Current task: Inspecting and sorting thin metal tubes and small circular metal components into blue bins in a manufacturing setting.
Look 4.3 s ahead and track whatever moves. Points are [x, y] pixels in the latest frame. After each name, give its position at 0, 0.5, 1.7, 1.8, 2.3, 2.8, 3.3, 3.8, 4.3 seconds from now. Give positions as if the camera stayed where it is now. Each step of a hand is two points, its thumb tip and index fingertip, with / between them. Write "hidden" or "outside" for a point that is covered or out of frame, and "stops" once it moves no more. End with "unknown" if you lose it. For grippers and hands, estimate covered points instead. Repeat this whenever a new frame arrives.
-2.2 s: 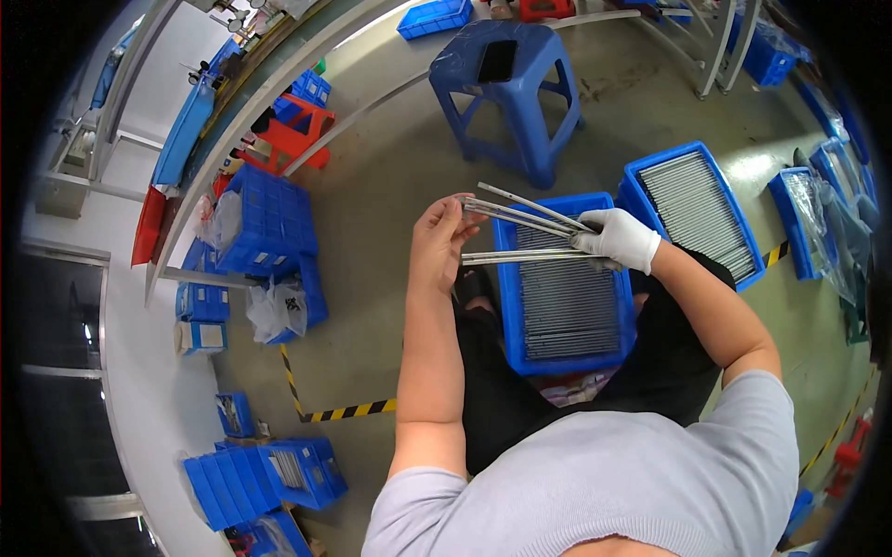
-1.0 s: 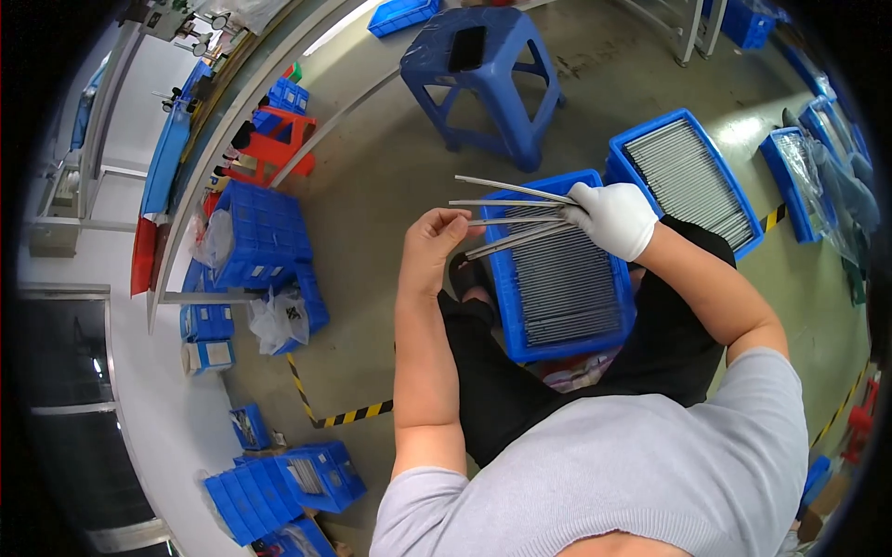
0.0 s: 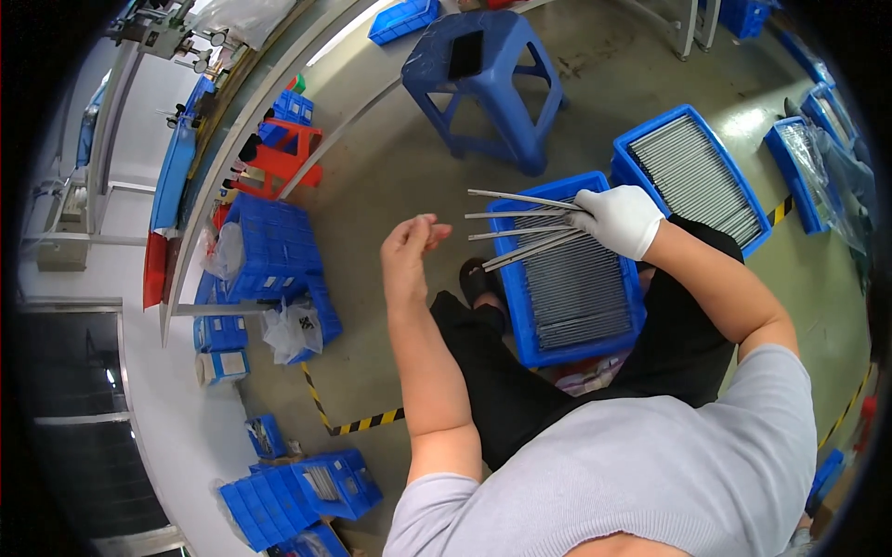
bunch of thin metal tubes: [531, 224] [527, 231] [531, 253] [531, 255] [530, 255] [517, 209] [535, 213] [533, 237] [544, 162]
left hand: [431, 218]/[440, 219] [460, 219]/[467, 216] [465, 216]/[474, 215] [471, 221]/[477, 212] [469, 219]/[473, 213] [532, 203]/[545, 211] [527, 226]/[515, 226] [549, 241]/[546, 235] [485, 213]/[483, 207]
right hand: [575, 218]/[586, 214] [572, 223]/[584, 218] [570, 241]/[582, 235] [569, 242]/[581, 237] [569, 241]/[581, 238] [544, 239]/[553, 249] [546, 260]/[541, 245] [562, 260]/[576, 252] [576, 189]/[584, 195]

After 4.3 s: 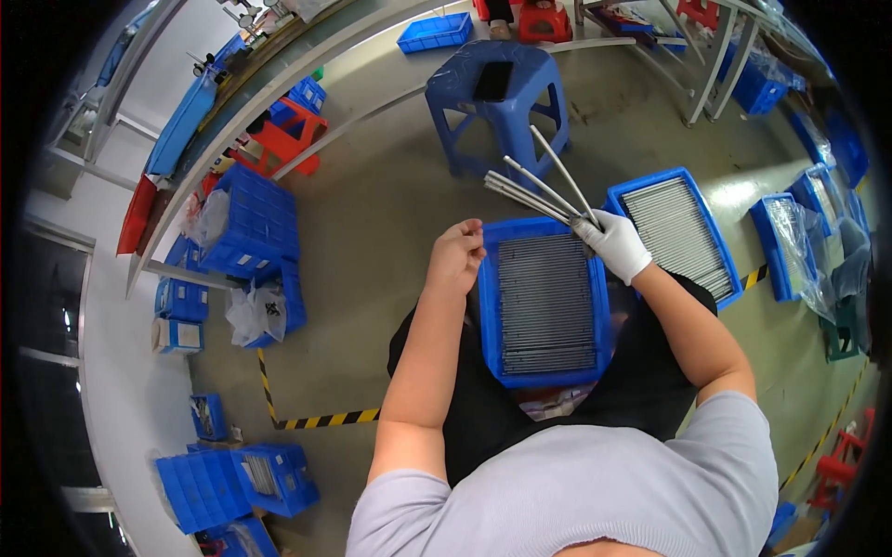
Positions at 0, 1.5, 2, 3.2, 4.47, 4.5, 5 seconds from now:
bunch of thin metal tubes: [546, 194] [544, 215] [540, 220] [540, 224] [531, 237] stops
left hand: [480, 231]/[479, 225] [474, 222]/[481, 221] [479, 227]/[485, 223] [474, 222]/[480, 220] [465, 219]/[473, 224] [466, 220]/[474, 225] [477, 231]/[481, 226]
right hand: [572, 223]/[576, 231] [570, 236]/[584, 239] [568, 241]/[579, 244] [569, 240]/[588, 243] [565, 250]/[582, 251] stops

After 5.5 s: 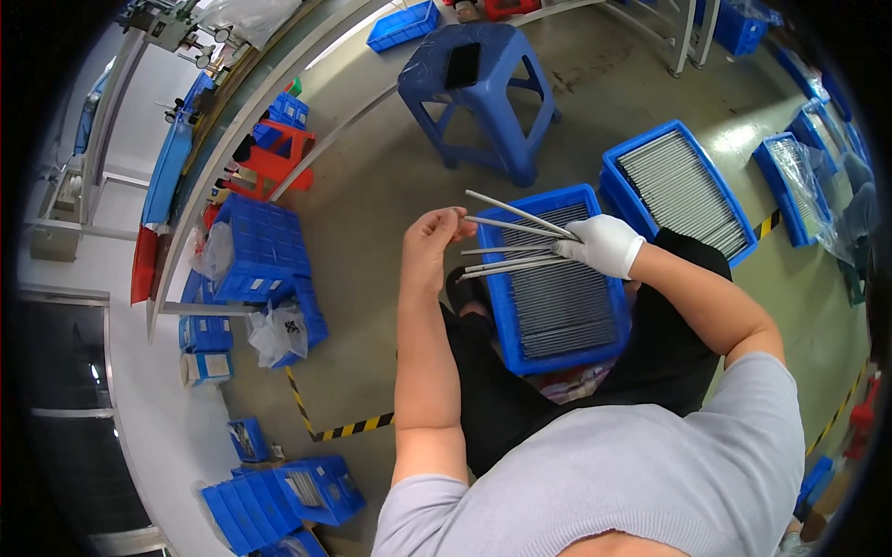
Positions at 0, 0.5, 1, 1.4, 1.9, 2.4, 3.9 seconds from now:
bunch of thin metal tubes: [525, 244] [525, 251] [526, 252] [522, 264] [516, 267] [514, 219] [701, 239]
small metal ring gauge: [461, 219] [467, 225] [464, 223] [462, 222] [450, 212] [440, 204] [492, 194]
left hand: [449, 209]/[461, 212] [470, 222]/[473, 215] [430, 212]/[438, 208] [458, 213]/[468, 212] [464, 226]/[468, 213] [417, 195]/[441, 196] [476, 181]/[499, 191]
right hand: [556, 246]/[571, 248] [557, 255]/[572, 258] [556, 257]/[571, 271] [555, 268]/[569, 272] [552, 273]/[556, 269] [542, 261]/[551, 239] [682, 236]/[683, 235]

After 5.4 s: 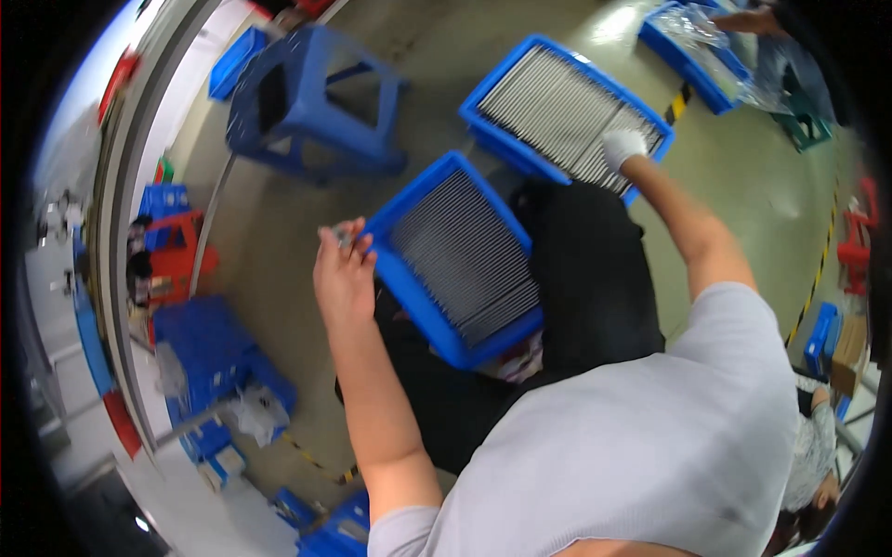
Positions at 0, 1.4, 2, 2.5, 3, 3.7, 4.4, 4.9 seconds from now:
small metal ring gauge: [343, 237] [298, 276] [298, 281] [300, 279] [303, 276] [306, 262] stops
second bunch of thin metal tubes: hidden hidden hidden hidden [509, 309] [506, 314] [493, 281] [473, 251]
left hand: [323, 227]/[346, 224] [277, 273]/[303, 265] [276, 282]/[303, 272] unknown
right hand: [612, 144]/[614, 145] [479, 323]/[480, 321] [477, 332]/[474, 325] [482, 334]/[478, 327] [479, 346]/[480, 332] [506, 352]/[489, 331] [485, 297]/[481, 292] [459, 271]/[459, 269]

